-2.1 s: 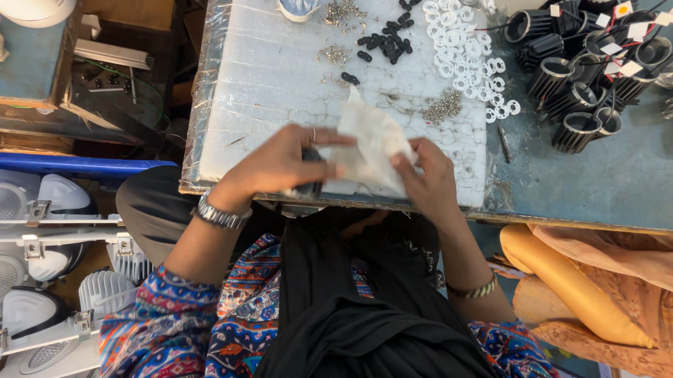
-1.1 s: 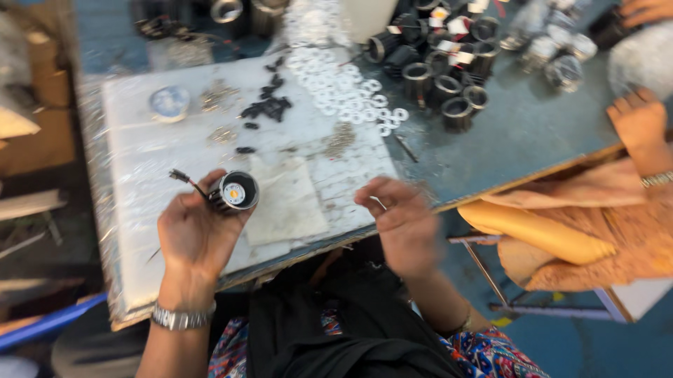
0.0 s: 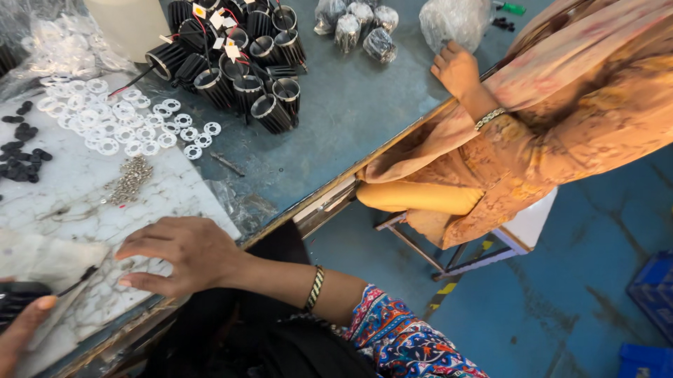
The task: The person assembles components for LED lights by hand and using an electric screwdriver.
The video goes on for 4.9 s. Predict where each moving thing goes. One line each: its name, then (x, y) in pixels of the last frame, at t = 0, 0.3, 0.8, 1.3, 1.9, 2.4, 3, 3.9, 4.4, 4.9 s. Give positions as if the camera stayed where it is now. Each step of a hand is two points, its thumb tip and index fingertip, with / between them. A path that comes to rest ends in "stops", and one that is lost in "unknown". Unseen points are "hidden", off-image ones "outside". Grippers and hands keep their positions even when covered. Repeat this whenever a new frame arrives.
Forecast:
black finned LED housing: (19, 305) (11, 304) outside outside (16, 299) (20, 294) (18, 291) (42, 297) (26, 307) (26, 307)
left hand: (63, 311)/(14, 284) (50, 313)/(23, 279) (45, 300)/outside (31, 302)/outside (63, 297)/outside (64, 293)/(0, 284) (66, 292)/(10, 273) (46, 314)/outside outside outside
right hand: (127, 283)/(129, 262) (130, 266)/(129, 243) (96, 273)/(93, 251) (68, 337)/(71, 316) (69, 334)/(73, 316) (73, 332)/(74, 314) (72, 330)/(72, 312) (199, 343)/(170, 323) (167, 352)/(170, 329) outside/(184, 353)

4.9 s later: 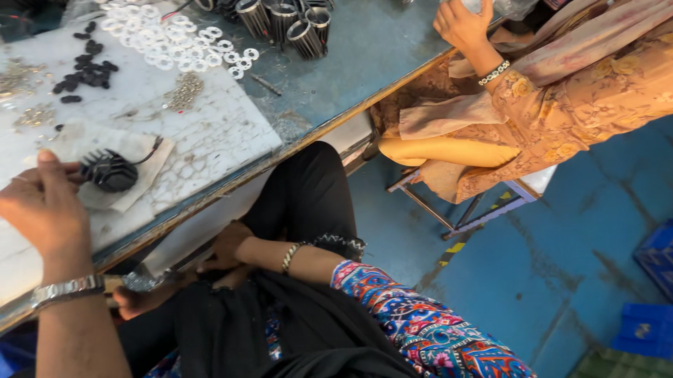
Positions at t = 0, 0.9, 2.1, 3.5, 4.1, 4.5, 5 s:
green electric screwdriver: hidden hidden hidden (173, 2) outside (147, 2) (140, 3)
left hand: (46, 157)/(75, 172) (63, 166)/outside (82, 162)/(16, 146) (25, 129)/(29, 143) (24, 125)/(18, 130) (128, 161)/(104, 167) (142, 161)/(122, 165)
right hand: (202, 273)/(227, 257) (243, 235)/(227, 240) unknown

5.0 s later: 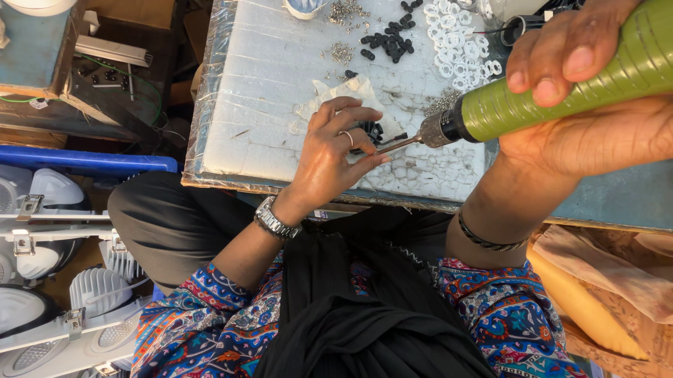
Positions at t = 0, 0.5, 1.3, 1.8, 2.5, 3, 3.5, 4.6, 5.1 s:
black finned LED housing: (368, 134) (368, 134) (356, 147) (352, 144) (346, 145) (345, 147) (350, 147) (363, 137) (360, 146)
green electric screwdriver: (557, 92) (554, 89) (553, 90) (530, 87) (518, 67) (494, 51) (515, 76) (562, 36) (532, 58)
left hand: (384, 161)/(369, 155) (386, 162)/(376, 150) (361, 168)/(368, 135) (365, 166)/(360, 138) (364, 165)/(359, 140) (364, 165)/(359, 140) (367, 169)/(361, 143) (377, 160)/(368, 127) (379, 169)/(373, 135)
right hand: outside/(597, 75) outside/(593, 48) outside/(613, 72) outside/(573, 60) outside/(566, 11) (654, 52)/(503, 27) (642, 137)/(511, 38) outside outside/(536, 45)

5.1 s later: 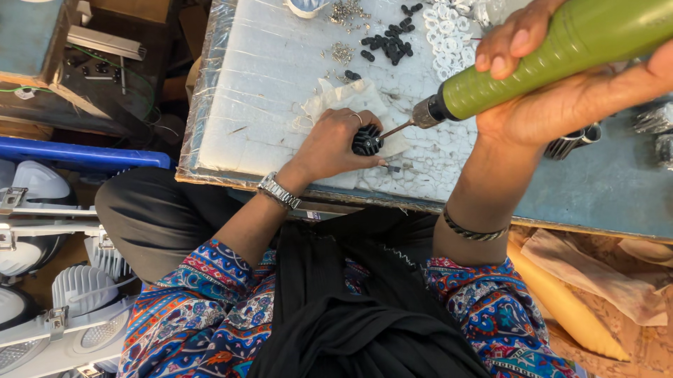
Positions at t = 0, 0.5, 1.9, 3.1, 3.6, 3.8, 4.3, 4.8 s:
black finned LED housing: (366, 142) (371, 143) (305, 130) (555, 74) hidden hidden hidden hidden
left hand: (382, 167)/(377, 133) (382, 168)/(378, 137) (271, 90)/(325, 105) (460, 135)/(463, 122) (425, 165)/(432, 157) (421, 175)/(438, 158) (419, 147)/(417, 155) (422, 116)/(401, 145)
right hand: outside/(547, 50) outside/(541, 49) (394, 142)/(389, 105) (554, 85)/(520, 73) unknown

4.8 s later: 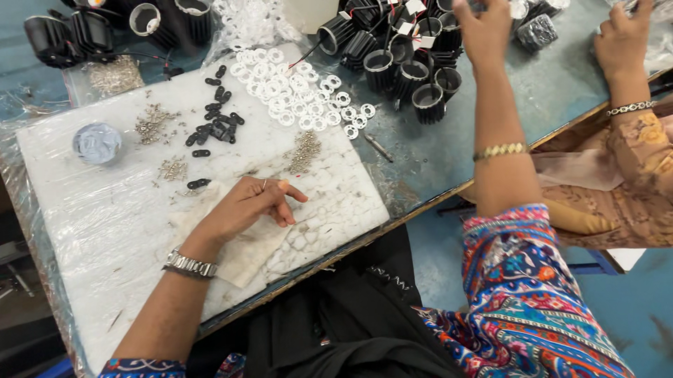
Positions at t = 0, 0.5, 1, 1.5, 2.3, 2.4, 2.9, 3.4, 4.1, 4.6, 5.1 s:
black finned LED housing with loose wired chip: hidden (487, 35) (390, 249) (312, 277) (287, 228) (289, 217) (282, 212) (271, 215) (271, 221) (291, 221) (298, 217)
left hand: (284, 186)/(289, 215) (223, 198)/(237, 204) (375, 271)/(357, 205) (326, 284)/(304, 242) (280, 257)/(300, 193) (278, 244)/(298, 190) (265, 234)/(276, 182) (239, 195)/(252, 197) (245, 202)/(248, 204) (256, 232)/(258, 223) (259, 230)/(263, 219)
right hand: (459, 3)/outside (511, 1)/(511, 11) (401, 225)/(409, 209) (313, 283)/(310, 274) (300, 258)/(291, 193) (295, 245)/(290, 182) (285, 234)/(282, 187) (274, 238)/(264, 202) (276, 244)/(266, 201) (305, 246)/(294, 183) (310, 241)/(299, 185)

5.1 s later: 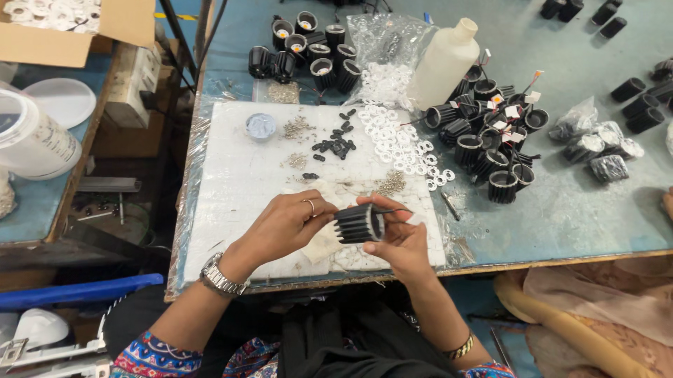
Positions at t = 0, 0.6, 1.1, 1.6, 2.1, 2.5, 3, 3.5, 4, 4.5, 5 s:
black finned LED housing with loose wired chip: (360, 224) (326, 232) (320, 239) (317, 240) (319, 239) (321, 239) (322, 236) (322, 242) (307, 225) (313, 231) (342, 215)
left hand: (328, 220)/(333, 213) (321, 260)/(332, 213) (324, 256)/(322, 226) (325, 254)/(321, 225) (324, 255)/(322, 226) (327, 253)/(322, 226) (328, 252)/(321, 225) (327, 259)/(325, 219) (317, 238)/(319, 211) (326, 247)/(323, 213) (342, 237)/(337, 197)
right hand: (362, 246)/(370, 199) (312, 247)/(329, 212) (359, 250)/(353, 222) (341, 252)/(347, 245) (346, 251)/(341, 246) (353, 245)/(351, 242) (348, 255)/(349, 252) (346, 238)/(346, 231) (328, 226)/(336, 225) (323, 237)/(342, 222) (361, 204)/(365, 199)

